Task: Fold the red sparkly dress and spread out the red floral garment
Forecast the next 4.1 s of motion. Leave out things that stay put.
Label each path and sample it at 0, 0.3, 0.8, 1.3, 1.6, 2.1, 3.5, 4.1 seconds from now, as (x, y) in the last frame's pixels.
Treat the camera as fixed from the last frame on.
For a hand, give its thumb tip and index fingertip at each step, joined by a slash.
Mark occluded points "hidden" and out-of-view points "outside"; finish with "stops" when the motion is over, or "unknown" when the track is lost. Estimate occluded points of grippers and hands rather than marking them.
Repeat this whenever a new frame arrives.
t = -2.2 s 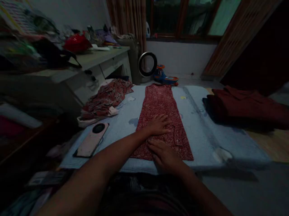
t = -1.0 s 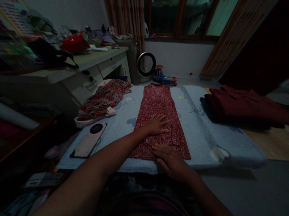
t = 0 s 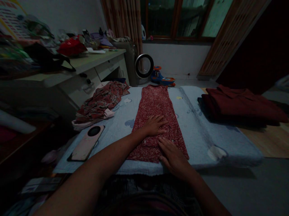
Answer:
right hand: (161, 156)/(157, 142) (162, 162)/(157, 149) (170, 157)/(162, 146) (168, 157)/(163, 144) (173, 152)/(166, 146) (174, 126)/(169, 122) (156, 106)/(153, 102) (156, 104)/(153, 101)

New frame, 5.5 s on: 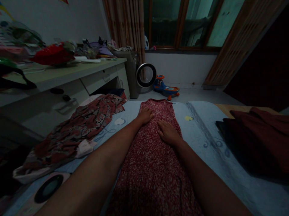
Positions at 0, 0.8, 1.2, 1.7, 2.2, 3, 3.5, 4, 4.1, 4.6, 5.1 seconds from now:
red sparkly dress: (156, 149) (158, 157) (158, 165) (156, 171) (157, 174) (157, 177) (156, 177) (156, 174) (156, 174) (156, 172) (156, 170)
left hand: (154, 115)/(154, 111) (160, 148)/(163, 139) (152, 214)/(157, 201) outside outside outside outside outside outside outside outside
right hand: (159, 132)/(157, 122) (172, 125)/(171, 120) (171, 170)/(166, 164) outside/(165, 215) outside outside outside outside outside outside outside

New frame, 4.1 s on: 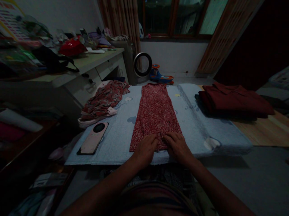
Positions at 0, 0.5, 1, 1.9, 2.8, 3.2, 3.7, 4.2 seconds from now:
left hand: (152, 148)/(159, 143) (157, 143)/(162, 136) (160, 143)/(164, 137) (159, 141)/(164, 137) (137, 149)/(144, 142) (139, 142)/(146, 137) (142, 140)/(151, 136) (145, 137)/(152, 135)
right hand: (169, 143)/(162, 137) (168, 140)/(164, 139) (173, 141)/(167, 135) (174, 138)/(167, 135) (180, 140)/(172, 136) (179, 139)/(172, 135) (179, 142)/(169, 135) (176, 134)/(169, 132)

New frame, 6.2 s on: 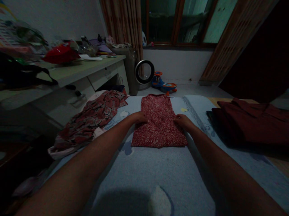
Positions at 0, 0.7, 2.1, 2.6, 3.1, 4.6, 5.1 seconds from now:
left hand: (147, 122)/(145, 122) (156, 122)/(155, 119) (151, 117)/(154, 118) (154, 123)/(151, 118) (141, 123)/(139, 116) (150, 129)/(149, 125) (151, 121)/(150, 115)
right hand: (173, 121)/(174, 121) (171, 122)/(173, 119) (172, 123)/(171, 119) (172, 125)/(170, 119) (172, 127)/(170, 116) (171, 126)/(170, 115) (171, 119)/(171, 109)

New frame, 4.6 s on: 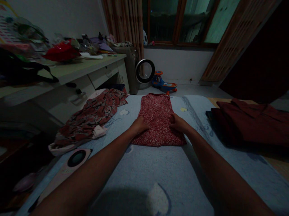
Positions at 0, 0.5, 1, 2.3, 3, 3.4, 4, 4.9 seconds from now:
left hand: (150, 128)/(149, 124) (151, 119)/(150, 114) (145, 118)/(145, 114) (159, 129)/(159, 121) (164, 134)/(165, 125) (172, 148)/(173, 135) (165, 136)/(166, 135) (162, 137)/(163, 135)
right hand: (170, 125)/(170, 114) (171, 118)/(170, 109) (172, 120)/(173, 111) (160, 126)/(158, 119) (167, 118)/(165, 115) (165, 123)/(164, 117) (162, 114)/(159, 113) (159, 117)/(158, 113)

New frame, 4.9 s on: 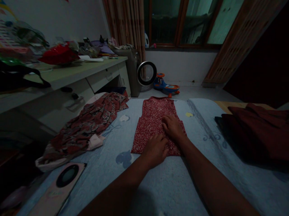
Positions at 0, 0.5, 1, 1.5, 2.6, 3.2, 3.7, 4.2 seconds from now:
left hand: (167, 149)/(167, 146) (167, 144)/(168, 144) (165, 144)/(167, 143) (164, 141)/(156, 125) (165, 142)/(159, 129) (162, 140)/(161, 128) (163, 140)/(160, 127) (170, 146)/(169, 133)
right hand: (163, 124)/(162, 119) (161, 125)/(160, 121) (161, 124)/(157, 116) (163, 122)/(160, 121) (162, 125)/(159, 121) (165, 125)/(162, 124) (173, 120)/(172, 118) (180, 120)/(180, 119)

